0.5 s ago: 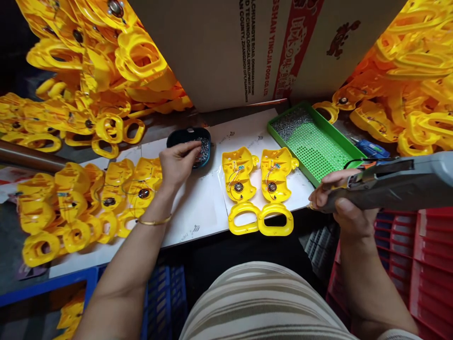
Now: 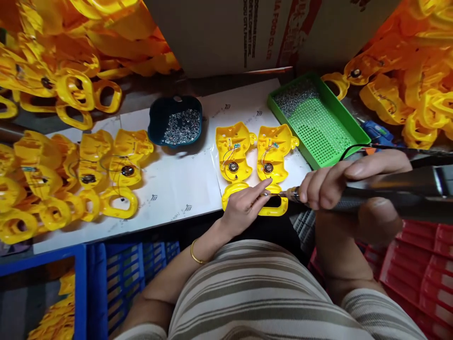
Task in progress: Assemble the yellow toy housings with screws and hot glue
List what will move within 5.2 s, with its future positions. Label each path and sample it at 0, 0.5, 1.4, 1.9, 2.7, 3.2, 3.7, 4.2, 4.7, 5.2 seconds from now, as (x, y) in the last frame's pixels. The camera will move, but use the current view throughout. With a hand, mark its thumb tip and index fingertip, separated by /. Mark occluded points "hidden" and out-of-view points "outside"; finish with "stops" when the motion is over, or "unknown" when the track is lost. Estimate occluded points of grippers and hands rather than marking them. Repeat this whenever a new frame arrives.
grey electric screwdriver: (379, 194) (377, 183) (374, 168) (360, 151) (345, 167) (336, 177) (368, 175) (363, 173) (350, 174) (345, 172)
small metal screw: (268, 193) (268, 193) (279, 170) hidden hidden hidden hidden hidden hidden hidden
left hand: (270, 198)/(274, 179) (269, 199)/(276, 179) (272, 200)/(266, 180) (270, 199)/(268, 183) (273, 199)/(271, 184) (195, 131)/(192, 124) (190, 121)/(189, 119) (255, 183)/(258, 179) (262, 189)/(265, 187) (263, 191)/(268, 191)

